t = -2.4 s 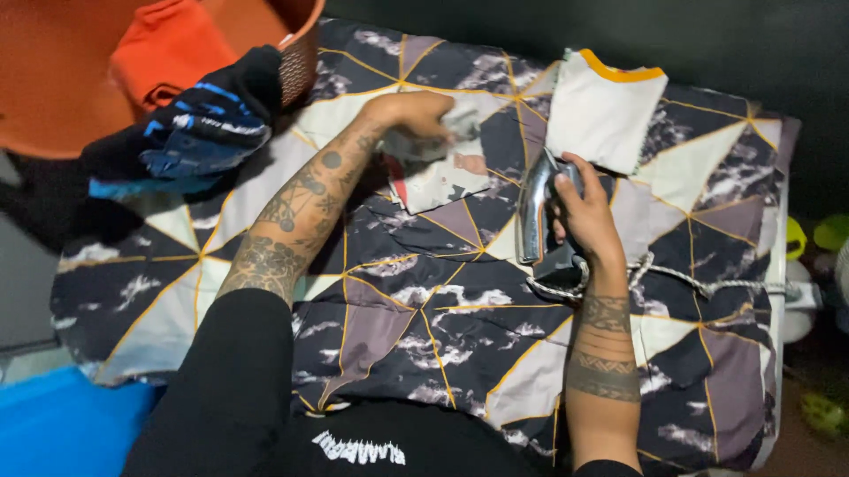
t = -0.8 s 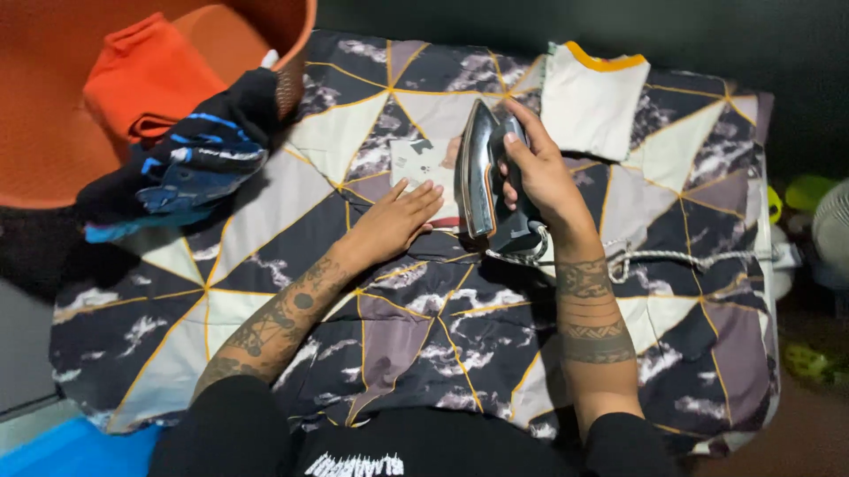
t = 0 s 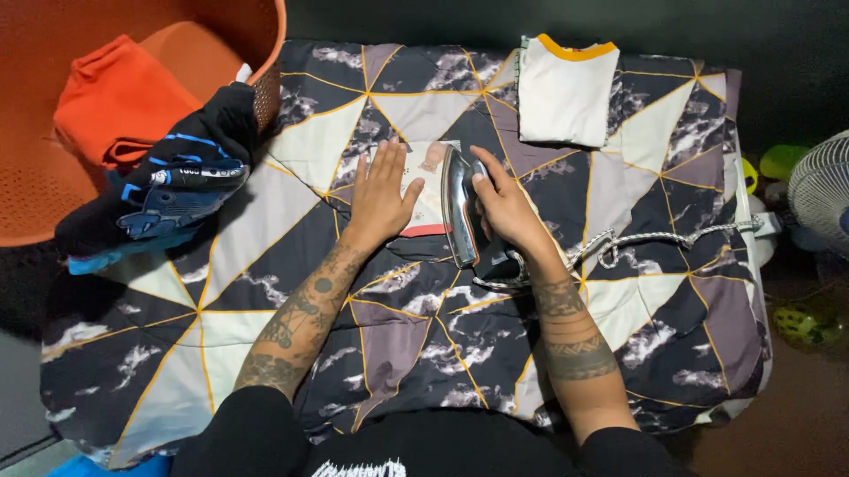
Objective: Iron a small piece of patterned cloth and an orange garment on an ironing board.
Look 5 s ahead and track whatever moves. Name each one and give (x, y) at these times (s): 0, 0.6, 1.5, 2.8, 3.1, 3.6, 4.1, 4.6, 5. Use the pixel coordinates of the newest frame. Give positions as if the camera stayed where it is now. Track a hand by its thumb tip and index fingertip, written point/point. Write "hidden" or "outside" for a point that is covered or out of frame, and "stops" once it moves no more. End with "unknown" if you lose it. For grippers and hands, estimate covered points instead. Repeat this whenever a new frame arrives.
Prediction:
grey and chrome clothes iron: (470, 212) (464, 196) (451, 175) (449, 218) (449, 202) (468, 216) (456, 179) (476, 223) (465, 171)
right hand: (475, 178)/(470, 150) (469, 154)/(465, 127) (450, 131)/(443, 105) (450, 185)/(447, 156) (454, 160)/(451, 130) (468, 181)/(464, 151) (456, 140)/(448, 114) (478, 187)/(476, 159) (472, 129)/(466, 105)

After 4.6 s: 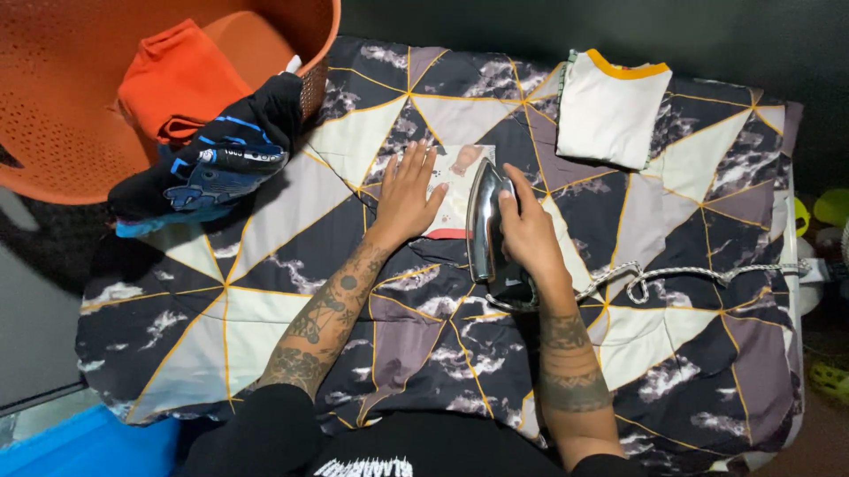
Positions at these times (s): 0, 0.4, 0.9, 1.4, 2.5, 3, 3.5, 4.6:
small animal-print white shirt: (447, 189) (447, 189) (451, 191) (473, 199) (431, 194) stops
grey and chrome clothes iron: (496, 229) (492, 176) (527, 252) (583, 225) (469, 203) (476, 207) (485, 196) (469, 203)
left hand: (443, 186)/(431, 148) (441, 186)/(428, 148) (469, 152)/(454, 134) (501, 164)/(498, 150) (421, 173)/(417, 140) (430, 182)/(416, 145) (448, 207)/(445, 167) (394, 265)/(421, 207)
right hand: (502, 193)/(504, 165) (504, 135)/(501, 111) (531, 217)/(524, 187) (589, 190)/(589, 165) (467, 164)/(466, 137) (477, 168)/(476, 141) (495, 159)/(496, 137) (472, 166)/(472, 139)

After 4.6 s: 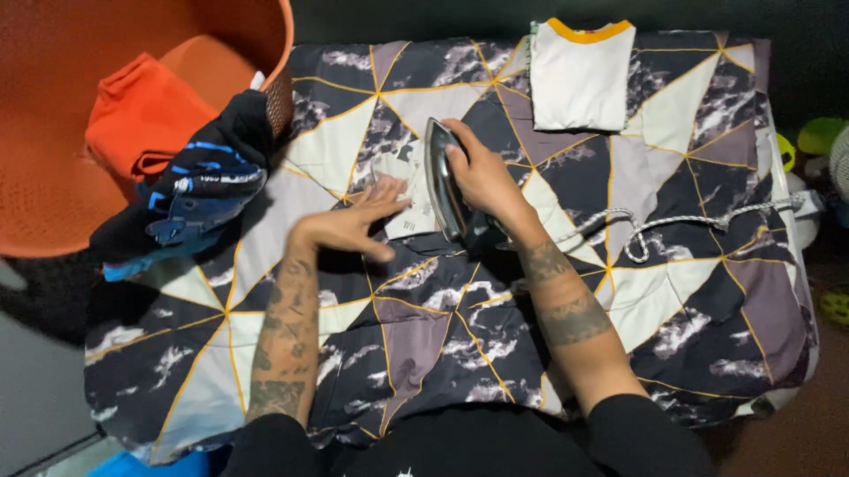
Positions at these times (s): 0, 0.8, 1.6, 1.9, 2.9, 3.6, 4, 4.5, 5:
small animal-print white shirt: (413, 188) (413, 188) (413, 188) (413, 188) (413, 188) (413, 188) (419, 181) (441, 198) (524, 157)
grey and chrome clothes iron: (454, 186) (457, 197) (461, 197) (467, 213) (452, 206) (432, 175) (491, 228) (601, 222) (599, 216)
left hand: (389, 260)/(408, 198) (412, 187)/(403, 156) (417, 191)/(400, 155) (418, 195)/(402, 158) (411, 199)/(395, 159) (403, 188)/(387, 154) (407, 189)/(388, 152) (446, 161)/(440, 142) (513, 137)/(517, 119)
right hand: (450, 148)/(446, 121) (453, 167)/(449, 140) (458, 163)/(457, 138) (462, 180)/(461, 153) (454, 177)/(454, 150) (428, 138)/(427, 112) (497, 192)/(501, 163) (613, 194)/(648, 178) (532, 200)/(538, 180)

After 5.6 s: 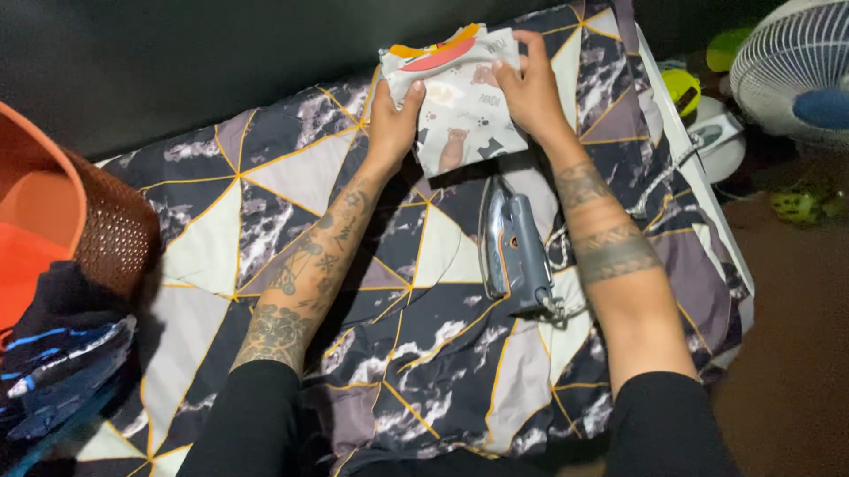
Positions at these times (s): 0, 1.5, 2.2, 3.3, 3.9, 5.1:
small animal-print white shirt: (455, 106) (423, 111) stops
orange shorts: (24, 265) (24, 265) outside (368, 254) (321, 224) (331, 255)
black and blue printed garment: (60, 364) (98, 344) (86, 378) (10, 409) stops
left hand: (420, 84)/(411, 74) (86, 396)/(92, 376) (50, 345)/outside (269, 273)/(253, 248) (232, 268)/(218, 249) (257, 251)/(229, 232)
right hand: (497, 63)/(512, 36) (124, 348)/(94, 324) (143, 361)/(103, 347) (362, 232)/(350, 210) (350, 186)/(347, 171) (376, 285)/(403, 257)

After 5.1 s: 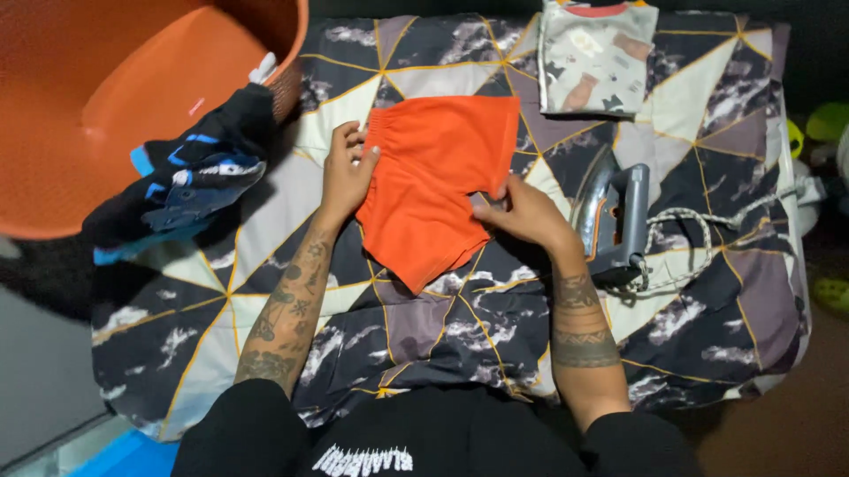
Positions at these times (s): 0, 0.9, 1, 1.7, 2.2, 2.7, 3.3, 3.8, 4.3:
grey and chrome clothes iron: (610, 219) (610, 219) (610, 219) (610, 219) (610, 219) (608, 202) (444, 183) (430, 169) (440, 182)
orange shorts: (435, 179) (438, 174) (440, 161) (438, 170) (445, 187) (445, 187) (421, 209) (425, 203) (430, 198)
left hand: (376, 150)/(357, 124) (400, 240)/(407, 189) (400, 237)/(404, 177) (396, 207)/(388, 166) (410, 254)/(442, 181) (523, 200)/(516, 151) (378, 124)/(376, 120) (379, 124)/(370, 128) (376, 120)/(367, 126)
right hand: (477, 214)/(504, 200) (432, 185)/(438, 158) (408, 198)/(418, 161) (439, 270)/(447, 262) (530, 206)/(534, 195) (608, 173)/(627, 143) (429, 148)/(422, 116) (418, 120)/(415, 97) (423, 145)/(418, 119)

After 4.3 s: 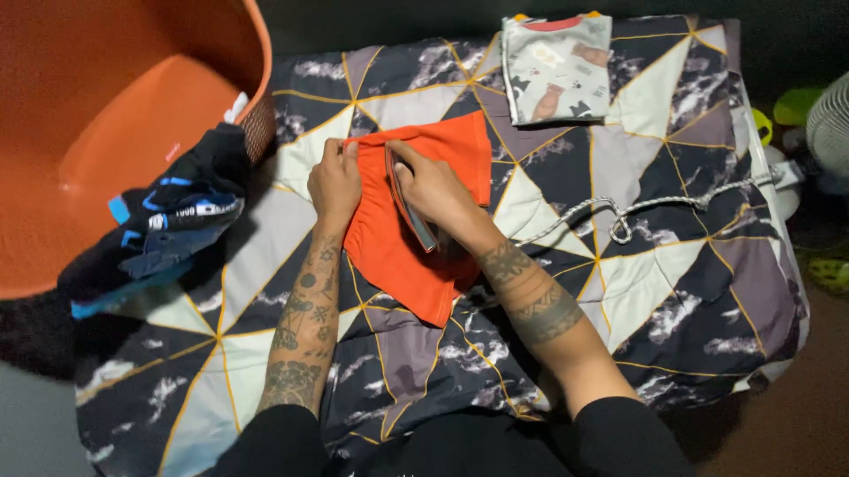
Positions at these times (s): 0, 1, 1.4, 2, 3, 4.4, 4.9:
grey and chrome clothes iron: (418, 199) (466, 181) (469, 216) (460, 170) (468, 177) (599, 220) (599, 220)
orange shorts: (411, 216) (420, 216) (420, 216) (420, 216) (420, 216) (427, 209) (426, 203)
left hand: (353, 144)/(345, 150) (422, 178)/(412, 146) (427, 183)/(412, 149) (429, 184)/(414, 150) (432, 183)/(417, 148) (384, 152)/(354, 138) (365, 134)/(354, 135)
right hand: (399, 164)/(392, 140) (465, 136)/(465, 117) (475, 176)/(475, 152) (464, 129)/(465, 109) (465, 132)/(463, 116) (530, 186)/(549, 141) (492, 134)/(511, 102)

